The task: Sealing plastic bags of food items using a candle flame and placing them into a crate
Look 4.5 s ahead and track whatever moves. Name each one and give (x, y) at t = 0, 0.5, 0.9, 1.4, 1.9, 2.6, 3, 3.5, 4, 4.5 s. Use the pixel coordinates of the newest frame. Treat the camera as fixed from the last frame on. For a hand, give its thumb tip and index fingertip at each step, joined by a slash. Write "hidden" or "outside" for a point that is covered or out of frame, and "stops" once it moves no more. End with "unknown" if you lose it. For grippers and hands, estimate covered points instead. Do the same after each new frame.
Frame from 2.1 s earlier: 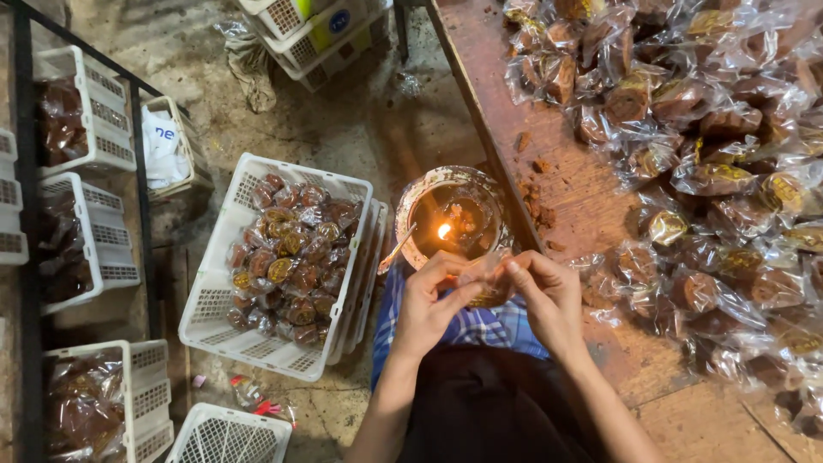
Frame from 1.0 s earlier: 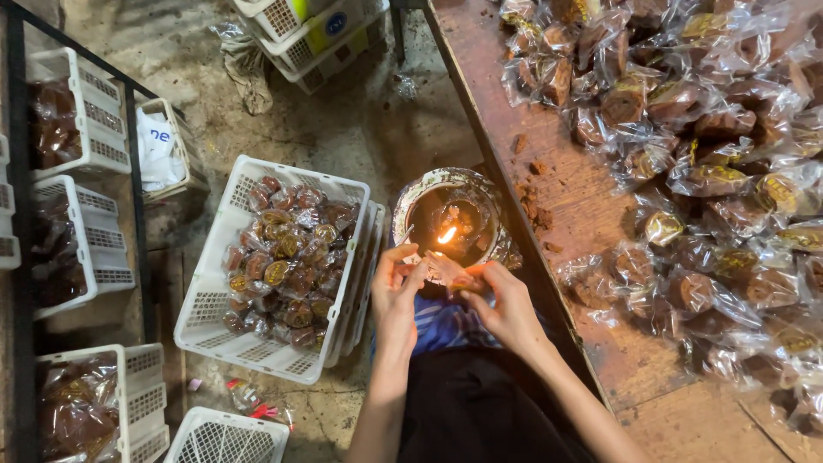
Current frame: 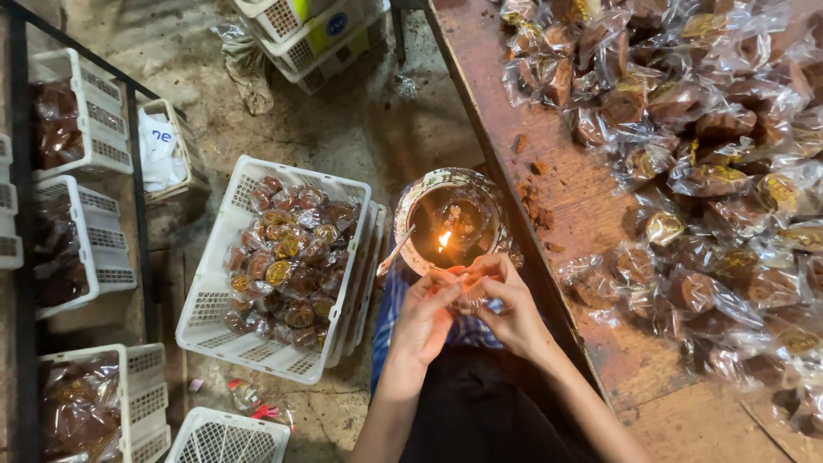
bagged brown cake with gold label: (468, 291) (465, 308) (411, 290) (274, 270) hidden hidden hidden hidden hidden hidden
bagged brown cake with gold label: (662, 226) (662, 226) (662, 226) (659, 227) (598, 232) (471, 272) (472, 297) (454, 294) (469, 274) (466, 290)
left hand: (464, 287)/(452, 287) (453, 278)/(446, 276) (408, 266)/(407, 264) (302, 287)/(327, 277) (414, 262)/(422, 265) (483, 298)/(467, 273) (463, 274)/(464, 278) (425, 257)/(433, 273) (401, 257)/(403, 255) (452, 265)/(451, 256)
right hand: (457, 301)/(463, 300) (465, 312)/(460, 322) (491, 278)/(492, 275) (647, 234)/(686, 212) (562, 242)/(596, 218) (476, 285)/(487, 243) (489, 274)/(483, 269) (452, 304)/(445, 273) (464, 285)/(469, 273) (456, 300)/(458, 291)

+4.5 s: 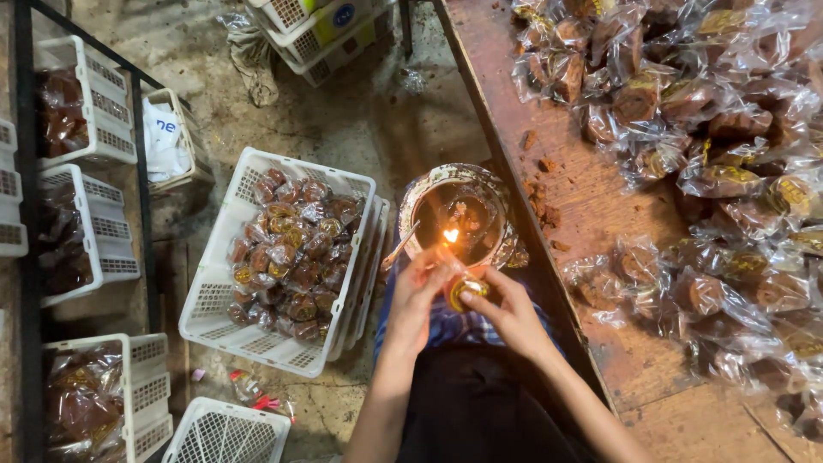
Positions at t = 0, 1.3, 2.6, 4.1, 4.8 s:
bagged brown cake with gold label: (467, 291) (311, 268) hidden hidden hidden
bagged brown cake with gold label: (638, 262) (627, 261) (482, 274) (471, 270) (470, 293)
left hand: (453, 265)/(452, 256) (314, 270)/(327, 268) (506, 298)/(488, 266) (415, 262)/(412, 259) (455, 285)/(446, 288)
right hand: (457, 300)/(458, 291) (608, 249)/(619, 236) (500, 268)/(495, 269) (470, 290)/(479, 272) (455, 316)/(461, 294)

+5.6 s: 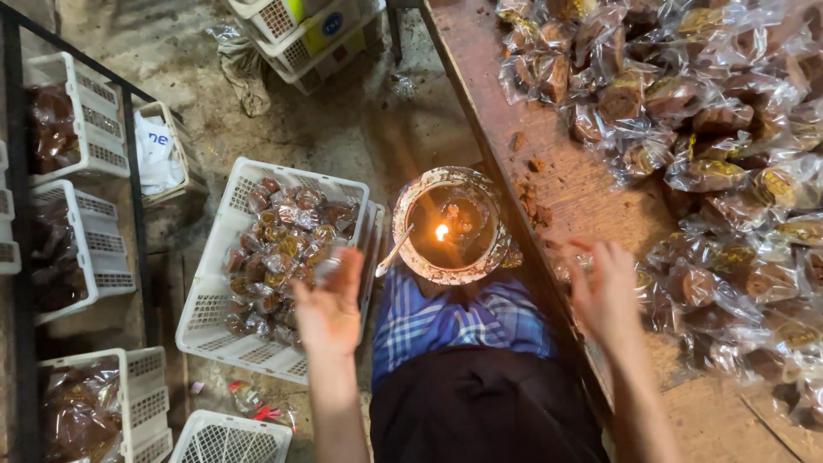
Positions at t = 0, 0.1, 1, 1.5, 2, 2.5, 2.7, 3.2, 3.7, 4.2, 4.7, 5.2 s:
bagged brown cake with gold label: (321, 266) (296, 250) hidden hidden hidden hidden hidden hidden hidden hidden hidden hidden
bagged brown cake with gold label: (579, 277) (580, 281) (591, 277) (599, 271) (486, 272) (455, 298) (447, 303) (455, 289) (463, 275) (470, 303) (363, 291) hidden
bagged brown cake with gold label: (621, 100) (621, 100) (621, 100) (621, 100) (621, 100) (621, 100) (621, 100) (621, 100) (621, 100) (621, 100) (621, 100) (637, 135)
left hand: (289, 283)/(329, 255) (272, 285)/(308, 261) (407, 268)/(416, 265) (485, 298)/(480, 279) (501, 297)/(488, 269) (453, 279)/(453, 271) (434, 273)/(442, 275) (403, 263)/(403, 264) (416, 272)/(424, 276) (460, 289)/(449, 288) (342, 270)/(356, 266) (316, 288)/(332, 279)
right hand: (563, 261)/(567, 243) (575, 274)/(595, 243) (580, 303)/(616, 261) (605, 248)/(589, 266) (492, 288)/(509, 231) (459, 313)/(480, 244) (459, 323)/(443, 285) (461, 298)/(467, 286) (469, 281)/(476, 271) (467, 313)/(473, 311) (567, 200)/(567, 203) (648, 119)/(648, 113)

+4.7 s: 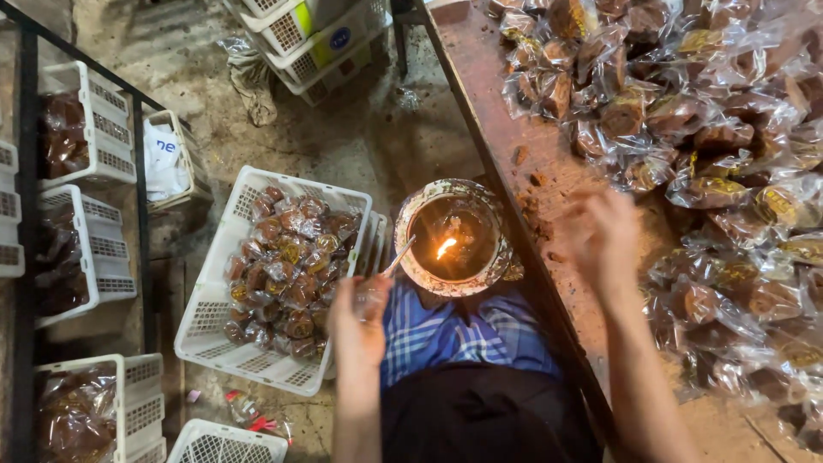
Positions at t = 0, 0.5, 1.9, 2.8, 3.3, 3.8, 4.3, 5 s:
bagged brown cake with gold label: (622, 116) (637, 152) (444, 283) (455, 289) (453, 295) (455, 293) (454, 293) (475, 303)
left hand: (346, 280)/(359, 277) (319, 297)/(336, 288) (482, 304)/(444, 255) (483, 313)/(459, 275) (479, 319)/(461, 281) (483, 317)/(460, 282) (480, 316)/(461, 282) (505, 335)/(468, 282)
right hand: (569, 214)/(568, 217) (647, 137)/(647, 131) (570, 234)/(582, 234) (597, 224)/(605, 229) (598, 221)/(618, 211) (594, 233)/(609, 217) (558, 262)/(545, 245) (492, 325)/(491, 253)

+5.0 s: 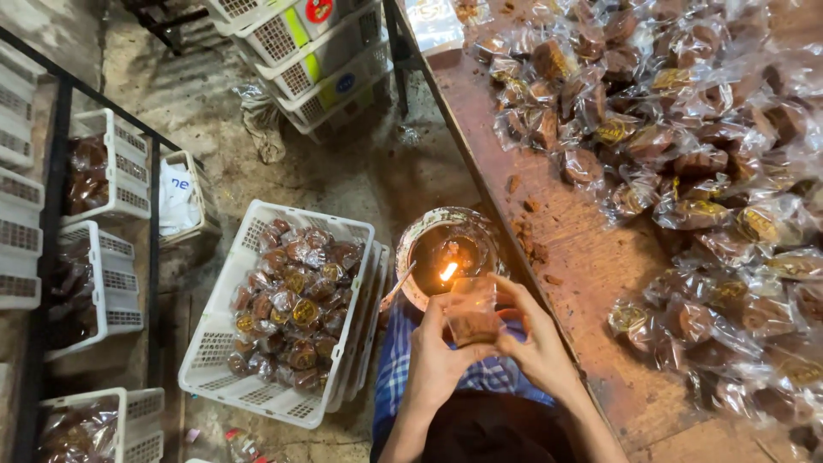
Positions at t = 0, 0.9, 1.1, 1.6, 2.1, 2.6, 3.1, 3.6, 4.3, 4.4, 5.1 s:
bagged brown cake with gold label: (472, 322) (470, 318) (473, 331) (464, 330) (465, 314) (463, 309) (473, 324) (285, 309) hidden hidden hidden
bagged brown cake with gold label: (581, 166) (581, 166) (581, 166) (581, 166) (581, 166) (581, 166) (581, 166) (581, 166) (470, 335) (471, 348) (468, 337)
left hand: (502, 354)/(466, 303) (484, 339)/(478, 313) (475, 321)/(467, 316) (447, 297)/(454, 310) (401, 291)/(406, 294) (447, 299)/(433, 288) (480, 325)/(447, 329) (270, 334)/(300, 305) (485, 362)/(451, 286) (485, 379)/(481, 336) (492, 364)/(473, 336)
right hand: (488, 342)/(487, 276) (487, 313)/(483, 319) (492, 300)/(470, 314) (454, 348)/(450, 313) (451, 327)/(467, 309) (460, 320)/(469, 307) (473, 338)/(477, 336) (568, 225)/(580, 220) (488, 323)/(481, 313) (482, 337)/(477, 329) (483, 328)/(481, 333)

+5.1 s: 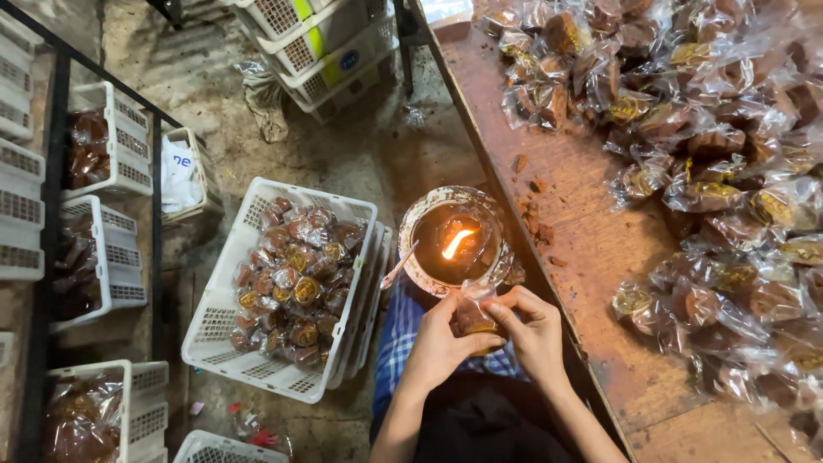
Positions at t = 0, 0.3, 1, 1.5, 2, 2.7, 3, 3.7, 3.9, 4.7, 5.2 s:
bagged brown cake with gold label: (475, 316) (470, 309) (469, 306) (467, 316) (459, 307) (464, 295) (481, 315) (298, 261) hidden hidden hidden
bagged brown cake with gold label: hidden hidden hidden hidden hidden hidden hidden hidden (751, 101) (583, 193) (475, 278)
left hand: (498, 344)/(480, 317) (486, 341)/(473, 304) (483, 337)/(467, 302) (456, 296)/(454, 292) (436, 284)/(435, 288) (441, 277)/(432, 265) (476, 304)/(462, 306) (269, 324)/(296, 301) (315, 305)/(327, 298) (434, 274)/(447, 270) (485, 314)/(469, 267)
right hand: (490, 308)/(487, 314) (489, 320)/(486, 284) (491, 304)/(491, 304) (456, 343)/(487, 277) (461, 331)/(459, 303) (460, 309)/(469, 293) (469, 324)/(478, 321) (698, 157)/(731, 137) (706, 118)/(719, 108) (625, 195)/(600, 202) (507, 301)/(519, 236)

